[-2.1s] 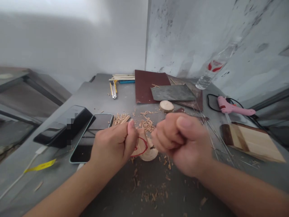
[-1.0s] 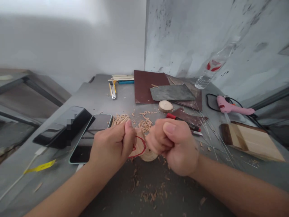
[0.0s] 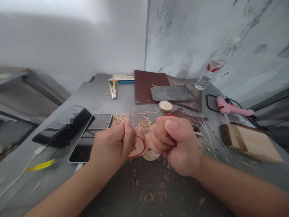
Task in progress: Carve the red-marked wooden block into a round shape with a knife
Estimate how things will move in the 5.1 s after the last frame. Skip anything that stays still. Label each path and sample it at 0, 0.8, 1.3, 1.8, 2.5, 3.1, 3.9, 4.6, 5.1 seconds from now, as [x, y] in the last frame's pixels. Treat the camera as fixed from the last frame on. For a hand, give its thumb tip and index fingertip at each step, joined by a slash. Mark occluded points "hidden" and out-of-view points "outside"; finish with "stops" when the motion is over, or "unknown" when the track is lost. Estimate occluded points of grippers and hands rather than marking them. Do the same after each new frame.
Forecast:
red-marked wooden block: [138, 145] [139, 143] [140, 145] [138, 144] [146, 141] [147, 143] [147, 141] stops
wooden-handled carving knife: [154, 145] [153, 144] [153, 146] [151, 148] [163, 139] stops
left hand: [131, 124]/[128, 145] [130, 124]/[128, 144] [131, 123]/[128, 144] [129, 123]/[127, 143] [139, 128]/[137, 143] [137, 128]/[138, 141] [135, 126]/[136, 139] stops
right hand: [168, 115]/[182, 144] [171, 115]/[185, 144] [168, 114]/[184, 141] [170, 113]/[184, 140] [183, 105]/[198, 130] [179, 114]/[190, 142] [178, 110]/[189, 133] stops

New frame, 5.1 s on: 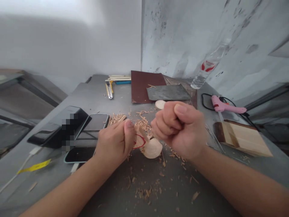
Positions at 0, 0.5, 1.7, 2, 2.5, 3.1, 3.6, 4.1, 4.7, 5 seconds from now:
right hand: [166, 108]/[178, 130] [166, 107]/[179, 130] [164, 111]/[178, 134] [168, 109]/[180, 132] [168, 108]/[183, 133] [162, 112]/[178, 139] [160, 113]/[177, 139] [158, 117]/[175, 147] [155, 120]/[172, 149] [160, 119]/[178, 151]

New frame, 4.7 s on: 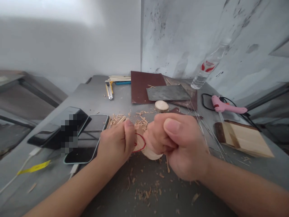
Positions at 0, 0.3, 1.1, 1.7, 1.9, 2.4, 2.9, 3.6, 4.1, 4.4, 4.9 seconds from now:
wooden-handled carving knife: hidden hidden hidden hidden hidden [165, 132] [171, 145] [165, 155] stops
left hand: [129, 123]/[130, 141] [128, 123]/[129, 140] [128, 123]/[129, 140] [129, 124]/[130, 140] [129, 121]/[130, 138] [138, 126]/[135, 129] [150, 148]/[142, 123] [151, 149]/[132, 122] [149, 149]/[134, 122] [148, 149]/[135, 127] [148, 149]/[140, 134]
right hand: [155, 120]/[171, 150] [160, 119]/[177, 152] [156, 117]/[172, 148] [155, 120]/[172, 148] [150, 118]/[165, 141] [164, 123]/[172, 127] [172, 149]/[169, 149] [170, 157]/[150, 148] [166, 153]/[149, 145] [166, 153]/[147, 151] [167, 158]/[149, 142]

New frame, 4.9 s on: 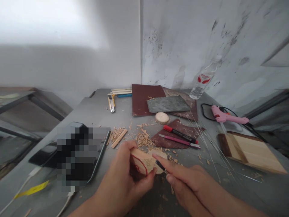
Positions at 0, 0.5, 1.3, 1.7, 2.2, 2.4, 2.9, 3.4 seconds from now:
red-marked wooden block: [142, 163] [142, 163] [142, 164] [143, 163] [138, 157] [140, 156] stops
wooden-handled carving knife: [166, 172] [167, 170] [166, 169] [166, 169] [173, 166] [175, 164] [175, 160] [158, 164]
left hand: [149, 166]/[140, 150] [149, 166]/[139, 149] [150, 166]/[138, 149] [152, 167]/[141, 148] [146, 164]/[141, 140] [144, 164]/[144, 141] [149, 165]/[145, 130] [146, 162]/[149, 136]
right hand: [168, 179]/[150, 159] [166, 173]/[150, 166] [164, 166]/[147, 164] [168, 173]/[150, 156] [173, 170]/[167, 168] [178, 165]/[170, 162] [188, 138]/[186, 159] [176, 112]/[185, 148]

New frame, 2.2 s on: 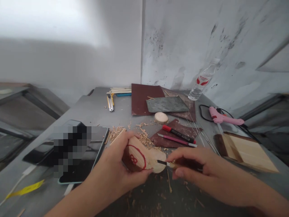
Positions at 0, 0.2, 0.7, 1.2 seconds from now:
wooden-handled carving knife: [173, 165] [174, 163] [175, 159] [160, 162]
left hand: [145, 163]/[141, 139] [143, 163]/[144, 140] [148, 163]/[145, 129] [146, 161]/[149, 135]
right hand: [172, 168]/[166, 167] [177, 164]/[169, 160] [188, 137]/[186, 157] [178, 111]/[186, 147]

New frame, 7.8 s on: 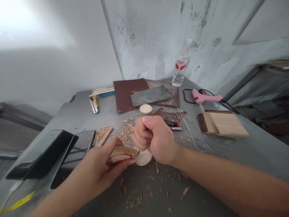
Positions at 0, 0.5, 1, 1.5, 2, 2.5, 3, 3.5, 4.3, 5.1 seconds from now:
red-marked wooden block: [123, 155] [122, 153] [123, 154] [121, 153] [115, 148] [107, 158] [114, 151] [123, 150] [120, 153] [125, 156]
wooden-handled carving knife: [139, 152] [135, 150] [135, 148] [135, 146] [135, 144] [149, 142] [157, 149] [151, 151] stops
left hand: [130, 159]/[126, 152] [131, 158]/[129, 151] [130, 158]/[127, 153] [130, 159]/[126, 154] [127, 147]/[120, 145] [113, 132]/[113, 143] [120, 137]/[112, 138] [126, 146]/[123, 144] [132, 155]/[130, 146] [133, 159]/[134, 160]
right hand: [140, 117]/[152, 136] [137, 120]/[152, 141] [136, 120]/[151, 144] [129, 123]/[143, 145] [135, 115]/[149, 131] [148, 133]/[157, 143] [160, 154]/[158, 158] [151, 152]/[137, 144] [153, 154]/[139, 143] [151, 152]/[139, 154]

